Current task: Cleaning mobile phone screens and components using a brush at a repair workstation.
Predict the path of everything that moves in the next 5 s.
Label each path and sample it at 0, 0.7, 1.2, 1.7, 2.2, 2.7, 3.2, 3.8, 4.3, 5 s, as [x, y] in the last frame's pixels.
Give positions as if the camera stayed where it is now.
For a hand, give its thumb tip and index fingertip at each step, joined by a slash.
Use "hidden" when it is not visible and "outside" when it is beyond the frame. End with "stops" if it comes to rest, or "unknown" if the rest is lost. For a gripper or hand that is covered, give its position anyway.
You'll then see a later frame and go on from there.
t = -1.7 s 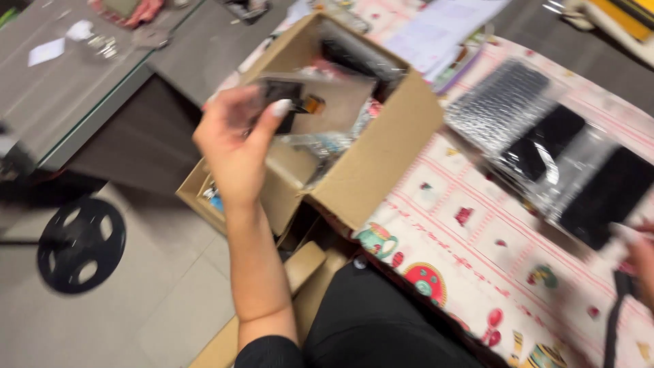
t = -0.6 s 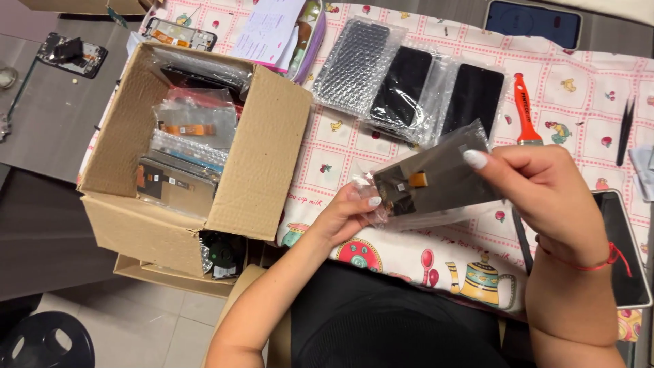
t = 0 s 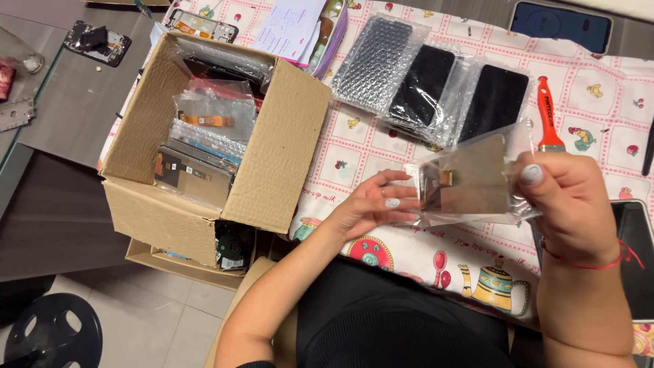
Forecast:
black phone screen with orange flex cable: [465, 178] [430, 180] [407, 149] [430, 177] [436, 204] [423, 222] [423, 222] [430, 217] [426, 213] [426, 213]
clear plastic sleeve: [475, 176] [561, 199] [611, 213] [464, 212] [460, 223] [449, 209] [449, 204] [457, 206] stops
left hand: [392, 204]/[407, 178] [396, 194]/[396, 176] [373, 172]/[368, 153] [397, 192]/[392, 173] [393, 218]/[406, 205] [379, 238]/[411, 226] [370, 242]/[407, 215] [404, 250]/[404, 203] [405, 242]/[397, 197] [398, 243]/[392, 198]

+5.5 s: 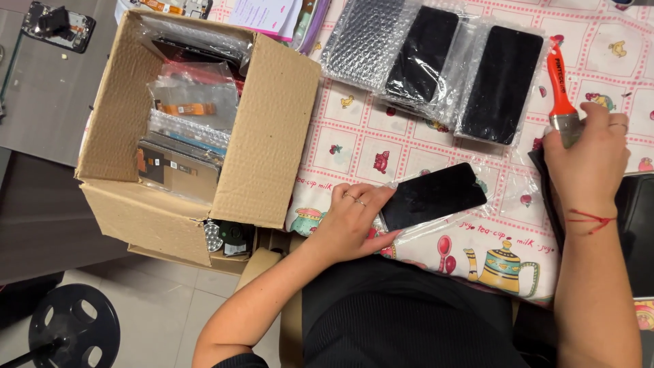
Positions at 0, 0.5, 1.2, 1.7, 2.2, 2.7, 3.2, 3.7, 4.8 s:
paintbrush with orange-red handle: [563, 106] [563, 106] [563, 106] [563, 106] [563, 106] [560, 110] [562, 110] [630, 144] [492, 218]
left hand: [400, 232]/[393, 192] [392, 210]/[391, 187] [400, 223]/[397, 196] [403, 230]/[400, 201] [399, 232]/[395, 197] [398, 232]/[386, 192] [402, 240]/[392, 196] [406, 243]/[396, 202] [417, 251]/[409, 209]
right hand: [556, 131]/[582, 108] [408, 250]/[397, 228] [478, 209]/[464, 194] [529, 198]/[525, 177] [444, 220]/[444, 197] [551, 152]/[578, 128] [553, 136]/[579, 135] [636, 125]/[619, 116] [447, 196]/[447, 187]

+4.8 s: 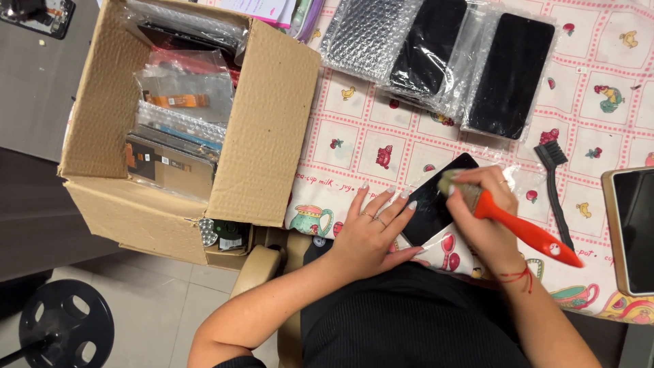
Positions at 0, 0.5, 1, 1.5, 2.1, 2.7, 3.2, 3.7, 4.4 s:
paintbrush with orange-red handle: [501, 216] [522, 187] [522, 180] [518, 190] [493, 235] [481, 255] [566, 214] [457, 265] [494, 233]
right hand: [454, 193]/[455, 184] [462, 173]/[464, 167] [467, 169]/[469, 170] [466, 176]/[468, 177] [451, 215]/[451, 215] [437, 232]/[438, 236] [508, 177]/[515, 168] [427, 233]/[430, 216] [461, 223]/[464, 201]

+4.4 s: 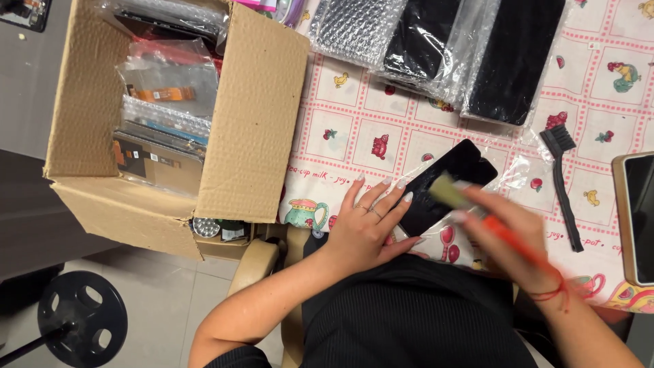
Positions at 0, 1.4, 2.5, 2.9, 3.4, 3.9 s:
paintbrush with orange-red handle: [495, 227] [479, 245] [466, 225] [484, 233] [450, 265] [465, 270]
right hand: [461, 215]/[463, 192] [441, 215]/[439, 197] [446, 202]/[441, 179] [466, 208]/[463, 185] [435, 223]/[436, 204] [444, 234]/[441, 205]

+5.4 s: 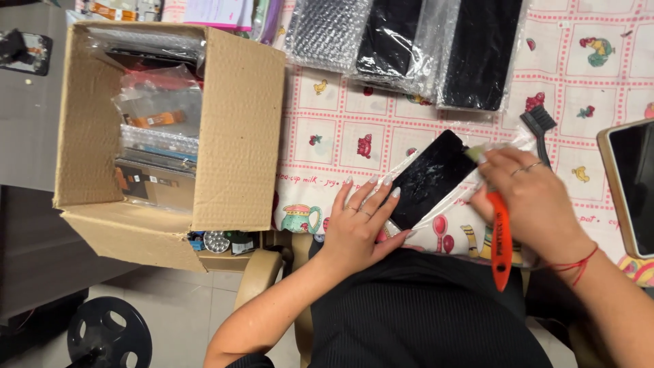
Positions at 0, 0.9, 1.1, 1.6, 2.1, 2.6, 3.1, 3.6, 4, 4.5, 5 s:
black phone screen with orange flex cable: [430, 180] [422, 172] [421, 173] [423, 175] [422, 176] [425, 187] [421, 188] [413, 199] [402, 197] [400, 184] [394, 184]
paintbrush with orange-red handle: [499, 213] [417, 256] [446, 218] [468, 222] [511, 220] [564, 210] [507, 190] [502, 214] [494, 227] [518, 210] [534, 218]
left hand: [410, 230]/[397, 198] [395, 225]/[376, 186] [397, 223]/[377, 186] [400, 222]/[376, 189] [399, 223]/[375, 194] [375, 213]/[373, 178] [376, 215]/[375, 205] [391, 224]/[389, 192] [420, 252]/[404, 201] [397, 233]/[389, 188] [376, 231]/[382, 197]
right hand: [479, 190]/[477, 162] [389, 232]/[382, 200] [412, 199]/[404, 169] [437, 201]/[431, 169] [476, 197]/[478, 167] [531, 188]/[519, 164] [492, 188]/[484, 167] [485, 221]/[457, 217] [499, 232]/[452, 194] [516, 214]/[490, 169] [537, 222]/[511, 177]

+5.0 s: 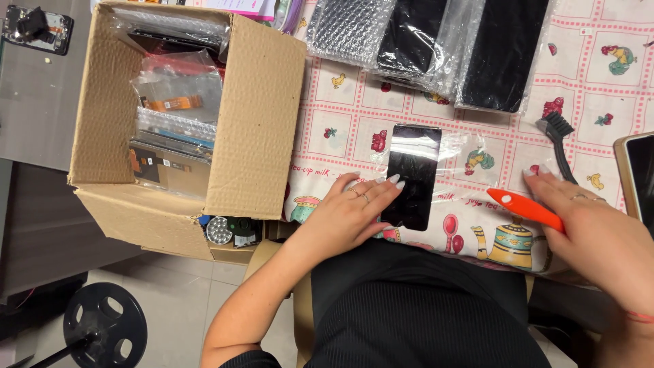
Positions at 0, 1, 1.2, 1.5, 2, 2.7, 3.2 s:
black phone screen with orange flex cable: [411, 178] [418, 164] [423, 164] [434, 183] [429, 182] [446, 191] [447, 188]
clear plastic sleeve: [465, 167] [451, 171] stops
paintbrush with orange-red handle: [550, 220] [510, 152] [523, 151] [539, 173] [570, 192] [550, 177] [486, 232]
left hand: [389, 224]/[398, 190] [411, 216]/[393, 177] [406, 217]/[398, 178] [398, 220]/[402, 180] [404, 213]/[388, 173] [419, 237]/[437, 231] [423, 238]/[435, 236]
right hand: [553, 224]/[528, 177] [475, 158]/[462, 133] [486, 156]/[474, 131] [501, 165]/[484, 169] [548, 173]/[516, 165] [511, 162]/[526, 163] [435, 211]/[443, 203]

